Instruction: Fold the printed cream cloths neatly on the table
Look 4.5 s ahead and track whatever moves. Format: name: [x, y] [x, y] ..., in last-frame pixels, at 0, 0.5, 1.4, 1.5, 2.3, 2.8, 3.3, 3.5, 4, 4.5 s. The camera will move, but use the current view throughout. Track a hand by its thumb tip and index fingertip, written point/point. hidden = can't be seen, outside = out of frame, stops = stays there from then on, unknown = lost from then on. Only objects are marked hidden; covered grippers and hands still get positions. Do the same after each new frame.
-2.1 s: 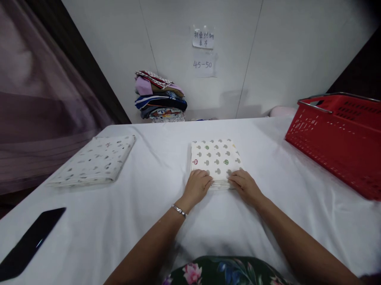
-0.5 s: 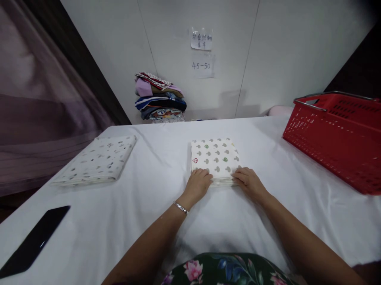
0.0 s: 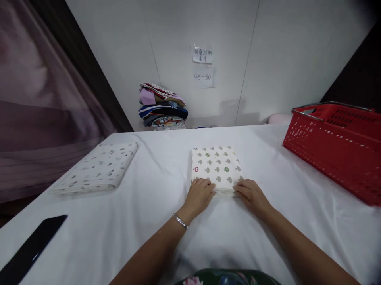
cream cloth with tree print: [217, 169] [217, 169] [217, 169] [217, 169] [217, 169] [217, 169] [217, 169] [216, 173] [219, 175] [224, 175]
left hand: [214, 192]/[215, 190] [216, 191]/[215, 194] [210, 181]/[209, 170] [210, 181]/[209, 170] [211, 184]/[209, 171] [212, 184]/[209, 171] [196, 165]/[189, 164] [198, 163]/[194, 167] [204, 166]/[199, 166] [224, 168]/[218, 166]
right hand: [237, 191]/[233, 190] [228, 192]/[221, 190] [221, 188]/[215, 179] [220, 174]/[216, 164] [216, 160]/[219, 151] [215, 164]/[217, 156] [233, 165]/[242, 159] [232, 163]/[238, 162] [232, 164]/[231, 163] [230, 170]/[230, 168]

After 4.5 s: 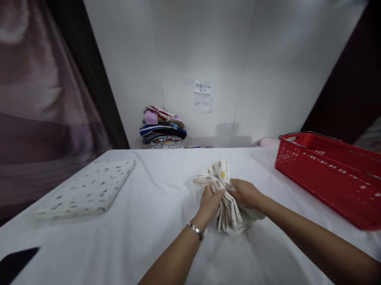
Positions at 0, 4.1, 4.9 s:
cream cloth with small mixed print: [89, 188] [155, 212] [219, 241]
left hand: [224, 189]/[218, 187] [174, 233]/[175, 226] [182, 220]/[179, 214]
right hand: [230, 192]/[230, 190] [216, 209]/[214, 204] [220, 227]/[217, 222]

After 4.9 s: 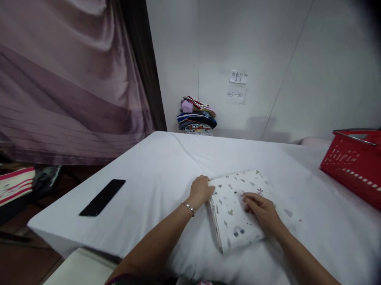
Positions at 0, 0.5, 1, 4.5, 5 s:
cream cloth with small mixed print: [244, 207] [251, 204] [253, 208] [249, 180] [238, 184]
left hand: [212, 187]/[209, 183] [261, 225]/[262, 221] [246, 210]/[246, 215] [162, 168]/[161, 169] [153, 168]/[151, 169]
right hand: [247, 198]/[243, 195] [258, 200]/[250, 202] [254, 215]/[244, 197] unknown

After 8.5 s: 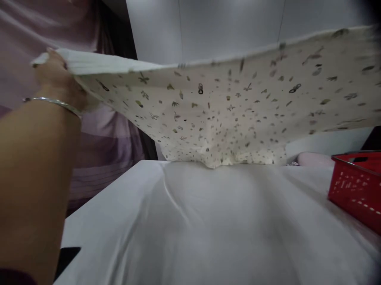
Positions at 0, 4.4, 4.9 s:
cream cloth with small mixed print: hidden [208, 206] [207, 222]

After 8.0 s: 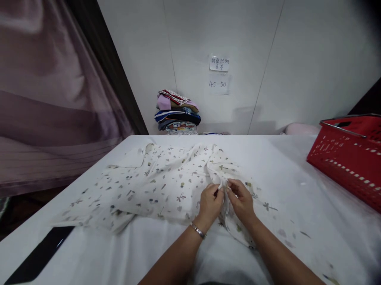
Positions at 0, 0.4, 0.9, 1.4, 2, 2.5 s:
left hand: [222, 188]/[223, 197] [221, 189]/[226, 196] [222, 190]/[229, 192] [224, 193]/[227, 188] [224, 193]/[227, 191] [229, 193]/[232, 194]
right hand: [228, 190]/[228, 181] [227, 192]/[224, 186] stops

